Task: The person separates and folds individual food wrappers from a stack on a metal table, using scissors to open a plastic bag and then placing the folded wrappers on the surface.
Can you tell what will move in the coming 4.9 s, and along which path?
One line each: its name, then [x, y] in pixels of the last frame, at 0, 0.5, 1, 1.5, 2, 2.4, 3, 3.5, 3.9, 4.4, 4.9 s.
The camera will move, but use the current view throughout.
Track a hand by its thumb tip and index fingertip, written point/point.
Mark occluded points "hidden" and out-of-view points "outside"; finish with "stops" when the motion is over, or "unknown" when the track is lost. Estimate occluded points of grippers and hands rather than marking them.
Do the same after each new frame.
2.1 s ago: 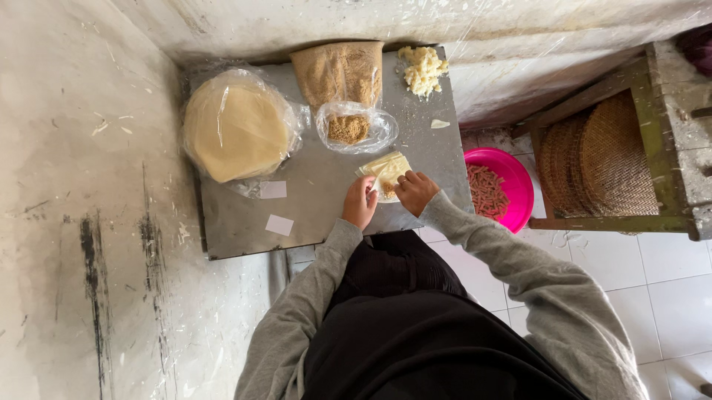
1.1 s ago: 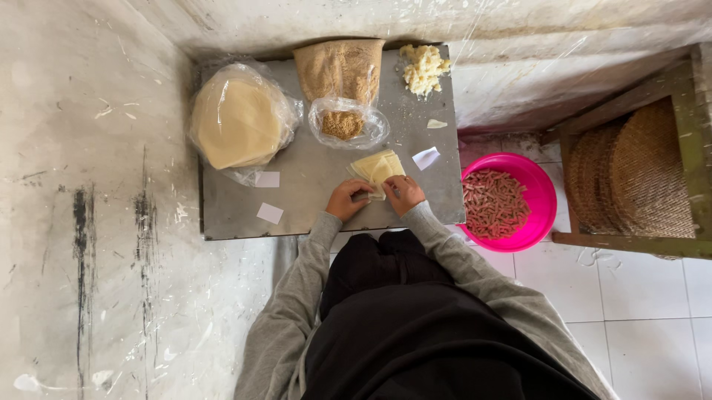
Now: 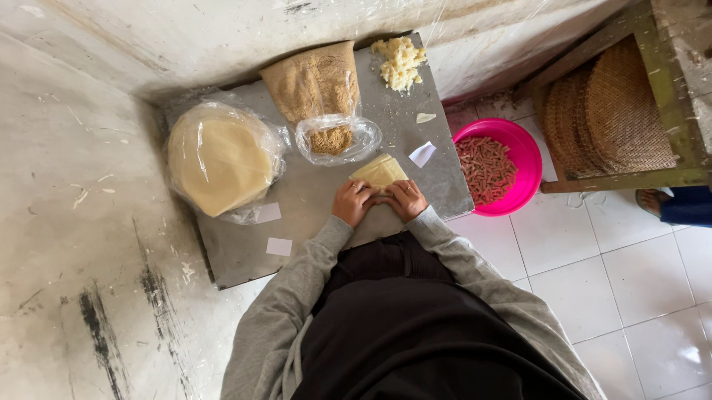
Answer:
pale triangular pastry wrapper: [380, 180] [381, 179] [380, 178] [378, 182] [379, 173] [447, 156] hidden hidden hidden hidden hidden
left hand: [377, 199]/[376, 191] [378, 188]/[371, 186] [375, 186]/[370, 186] [359, 174]/[346, 166] [369, 185]/[363, 176] [371, 186]/[365, 177] [367, 184]/[362, 181] stops
right hand: [389, 198]/[390, 189] [387, 187]/[391, 184] [384, 186]/[387, 183] [389, 196]/[383, 175] [386, 181]/[380, 158] [447, 158]/[461, 149] [425, 117]/[413, 101] [423, 117]/[408, 112] [412, 177]/[390, 168] [417, 184]/[395, 171] [400, 190]/[380, 172]

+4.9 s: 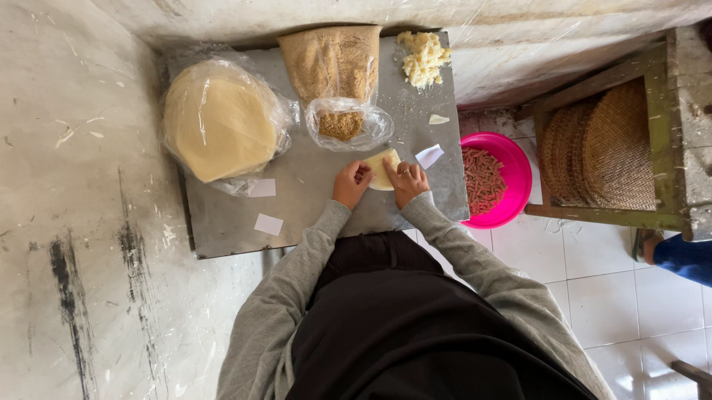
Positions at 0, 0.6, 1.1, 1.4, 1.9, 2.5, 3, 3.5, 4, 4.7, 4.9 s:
folded white paper scoop: [429, 156] [429, 156] [429, 156] [429, 156] [428, 155] [375, 135] [360, 127] [366, 126] [396, 175] [400, 176] [404, 178]
right hand: [404, 181]/[387, 160] [409, 180]/[394, 156] [409, 176]/[390, 155] [405, 186]/[387, 166] [438, 176]/[427, 166] [378, 137]/[379, 135] [368, 132]/[370, 131] [370, 131]/[370, 129] [407, 179]/[407, 175] [418, 174]/[413, 175] [420, 175]/[415, 176]

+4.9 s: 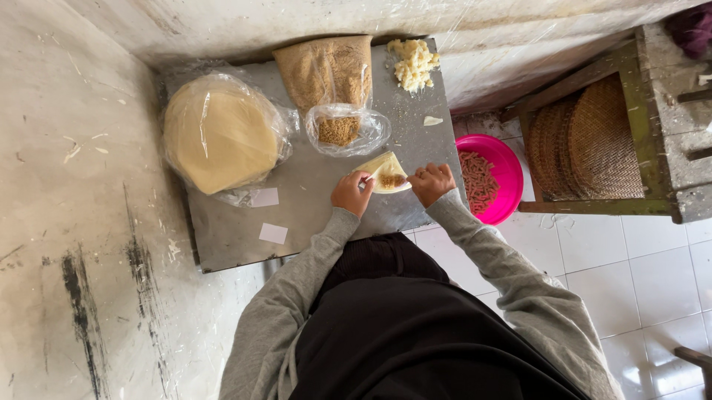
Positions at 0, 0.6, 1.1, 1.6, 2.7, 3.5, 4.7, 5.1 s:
folded white paper scoop: [402, 180] [405, 180] [378, 146] [350, 131] stops
left hand: [373, 181]/[368, 177] [374, 181]/[369, 179] [374, 182]/[368, 178] [377, 190]/[378, 178] [383, 181]/[383, 177] [385, 182]/[386, 177] [383, 173]/[377, 169] [385, 178]/[381, 173]
right hand: [417, 176]/[413, 178] [417, 181]/[415, 180] [391, 152]/[391, 147] [416, 157]/[416, 153] [411, 180]/[426, 174] [407, 176]/[412, 174] [391, 175]/[396, 168] [396, 182]/[399, 175]

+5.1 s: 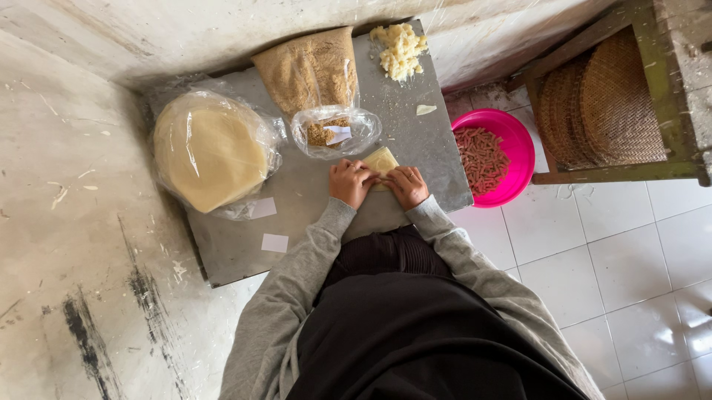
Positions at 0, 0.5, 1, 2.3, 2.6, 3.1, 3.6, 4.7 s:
pale triangular pastry wrapper: [380, 172] [381, 167] [379, 169] [385, 169] [410, 161] hidden hidden hidden
left hand: [378, 179]/[374, 174] [377, 167]/[366, 164] [375, 168]/[371, 166] [349, 183]/[341, 173] [354, 190]/[348, 182] [368, 189]/[360, 185] stops
right hand: [389, 181]/[392, 174] [385, 169]/[397, 164] [386, 169]/[388, 165] [394, 177]/[390, 155] [416, 167]/[424, 147] [493, 152]/[496, 142] [429, 95]/[409, 70] [400, 174]/[381, 164]

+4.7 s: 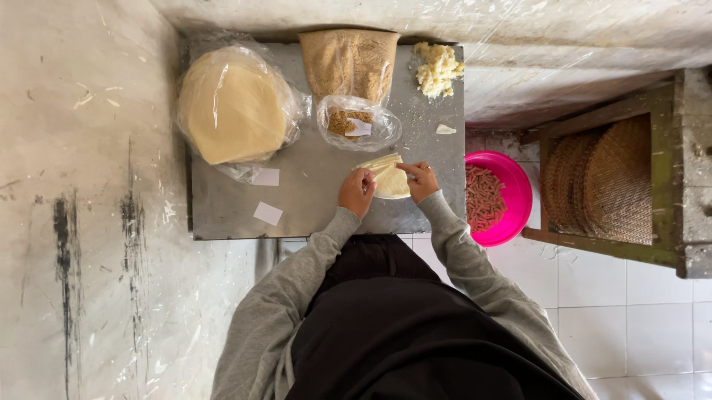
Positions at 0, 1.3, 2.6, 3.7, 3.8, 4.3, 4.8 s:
right hand: [412, 181]/[398, 166] [415, 195]/[403, 169] [415, 193]/[393, 175] [424, 197]/[404, 183] [425, 202]/[405, 187] [371, 139]/[373, 119] [365, 130]/[366, 119]

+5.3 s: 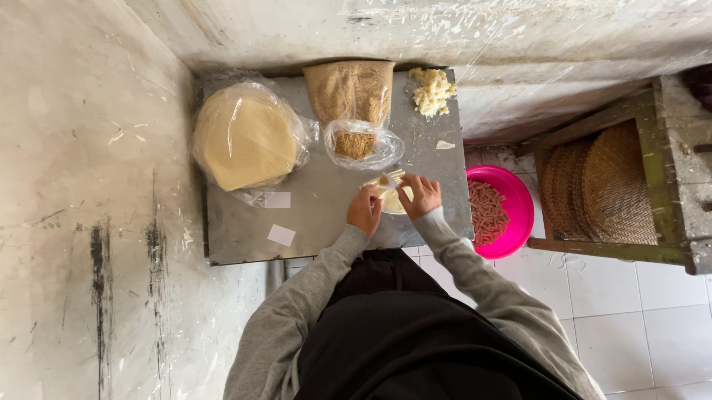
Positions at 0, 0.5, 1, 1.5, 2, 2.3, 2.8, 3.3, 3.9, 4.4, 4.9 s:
folded white paper scoop: [389, 182] [402, 201] [388, 177] [375, 152] stops
pale triangular pastry wrapper: [390, 199] [392, 193] [391, 195] [398, 197] [399, 192] [400, 190] stops
left hand: [381, 200]/[376, 188] [382, 203]/[377, 189] [383, 204]/[378, 190] [389, 210]/[381, 195] [388, 211]/[389, 200] [391, 205]/[389, 202] [394, 194]/[390, 193] [388, 194]/[393, 193] [395, 190]/[388, 190] stops
right hand: [399, 190]/[405, 178] [413, 206]/[407, 197] [413, 203]/[403, 197] [382, 157]/[388, 137] [419, 206]/[429, 193] [407, 199]/[416, 186] [398, 200]/[408, 182] [396, 196]/[404, 190] [402, 193]/[406, 192] [401, 197]/[404, 192] [404, 190]/[406, 187]

